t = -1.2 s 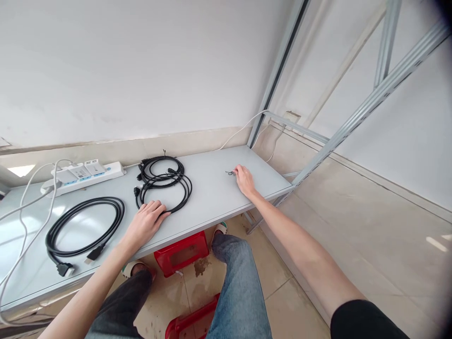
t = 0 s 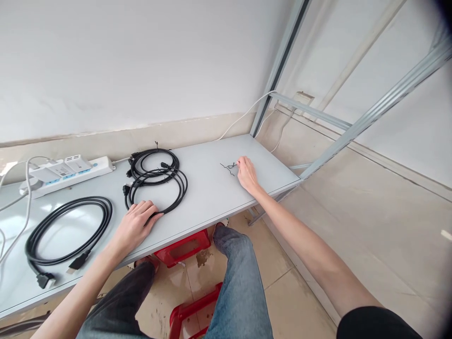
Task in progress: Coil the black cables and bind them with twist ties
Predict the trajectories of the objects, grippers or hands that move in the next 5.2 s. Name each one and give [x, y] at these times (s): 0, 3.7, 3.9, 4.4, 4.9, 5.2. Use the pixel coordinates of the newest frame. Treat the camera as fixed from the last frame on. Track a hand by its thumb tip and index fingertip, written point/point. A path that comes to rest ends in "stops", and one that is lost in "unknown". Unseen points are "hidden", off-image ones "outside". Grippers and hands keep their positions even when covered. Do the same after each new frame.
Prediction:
coiled black cable: [157, 191] [186, 199] [185, 202] [162, 198] stops
black twist tie: [234, 165] [201, 173] hidden hidden hidden hidden
left hand: [161, 215]/[157, 218] [197, 224]/[191, 210] [198, 230]/[195, 222] [170, 218]/[164, 218] [170, 212]/[164, 215] [171, 212]/[164, 216]
right hand: [238, 162]/[236, 167] [209, 171]/[209, 179] unknown

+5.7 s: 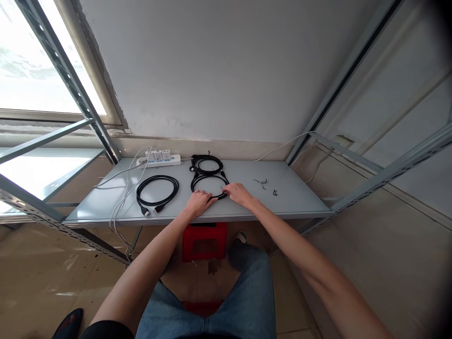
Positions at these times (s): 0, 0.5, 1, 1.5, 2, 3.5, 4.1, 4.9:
coiled black cable: [210, 187] [209, 188] [209, 188] [209, 188] [209, 188] [200, 189] [206, 194] [205, 192]
right hand: [226, 193]/[224, 195] [219, 185]/[222, 188] [214, 189]/[222, 189] [224, 191]/[223, 191] [229, 186]/[220, 181] [237, 192]/[227, 184] [224, 198]/[216, 202] [221, 199]/[215, 203]

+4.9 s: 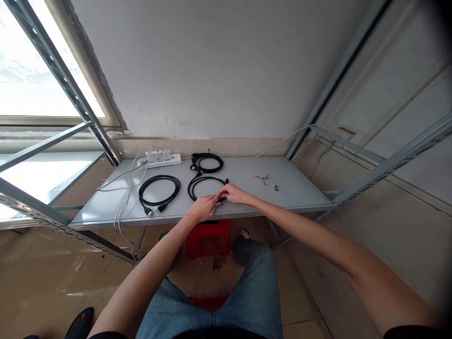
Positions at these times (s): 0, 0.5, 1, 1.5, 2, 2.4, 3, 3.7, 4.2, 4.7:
right hand: [223, 197]/[217, 201] [225, 196]/[219, 200] [223, 192]/[218, 196] [226, 191]/[221, 193] [230, 196]/[224, 200] [225, 206]/[224, 199] [228, 198]/[224, 199] [229, 197]/[227, 199] [228, 197]/[225, 200] [227, 192]/[223, 192]

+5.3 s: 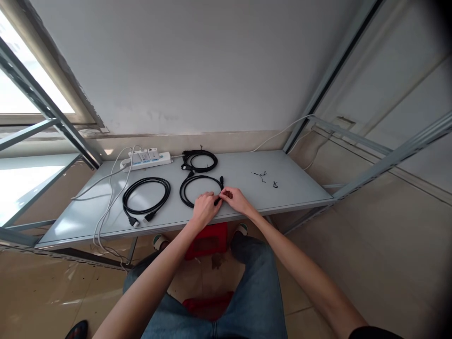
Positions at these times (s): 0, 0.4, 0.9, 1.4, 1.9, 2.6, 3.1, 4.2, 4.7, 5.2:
left hand: [221, 200]/[218, 202] [220, 199]/[217, 199] [220, 200]/[218, 200] [219, 198]/[218, 201] [217, 198]/[217, 203] [214, 196]/[216, 200] [210, 196]/[214, 204] [217, 200]/[217, 201] [216, 197]/[216, 200] [211, 197]/[215, 201]
right hand: [219, 195]/[221, 198] [223, 192]/[224, 196] [221, 193]/[222, 196] [225, 192]/[220, 191] [218, 203]/[214, 197] [219, 195]/[205, 193] [217, 195]/[215, 197] [224, 199]/[218, 200] [224, 199]/[218, 194] [221, 204]/[214, 206]

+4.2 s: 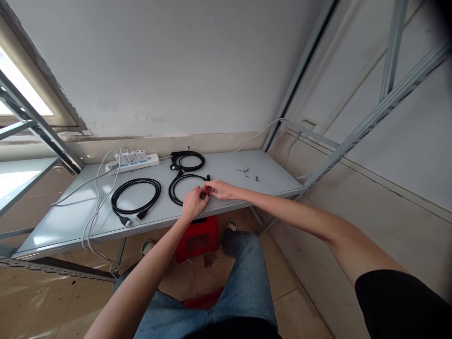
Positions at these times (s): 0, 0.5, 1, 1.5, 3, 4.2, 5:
black twist tie: [205, 189] [205, 190] [203, 194] hidden [205, 199] hidden [205, 200]
left hand: [206, 195]/[206, 196] [205, 192]/[205, 195] [201, 192]/[204, 196] [196, 194]/[202, 192] [199, 198]/[201, 198] stops
right hand: [212, 193]/[207, 194] [213, 193]/[207, 189] [210, 198]/[204, 200] [205, 193]/[210, 198] [210, 200]/[210, 202] [209, 196]/[209, 201] [205, 200]/[208, 202]

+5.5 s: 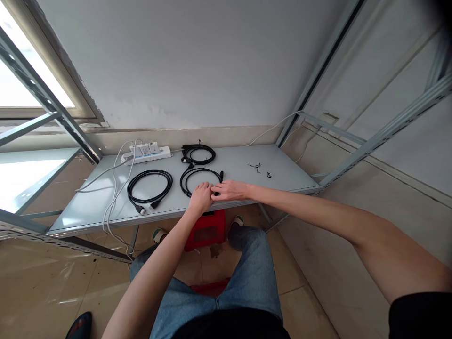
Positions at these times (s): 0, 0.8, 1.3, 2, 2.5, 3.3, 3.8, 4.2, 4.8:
right hand: [221, 192]/[215, 198] [220, 190]/[224, 194] [222, 193]/[222, 196] [224, 188]/[217, 192] [224, 188]/[221, 192] [220, 194]/[221, 197] [218, 192]/[217, 196] [220, 193]/[219, 200] [219, 189]/[215, 189]

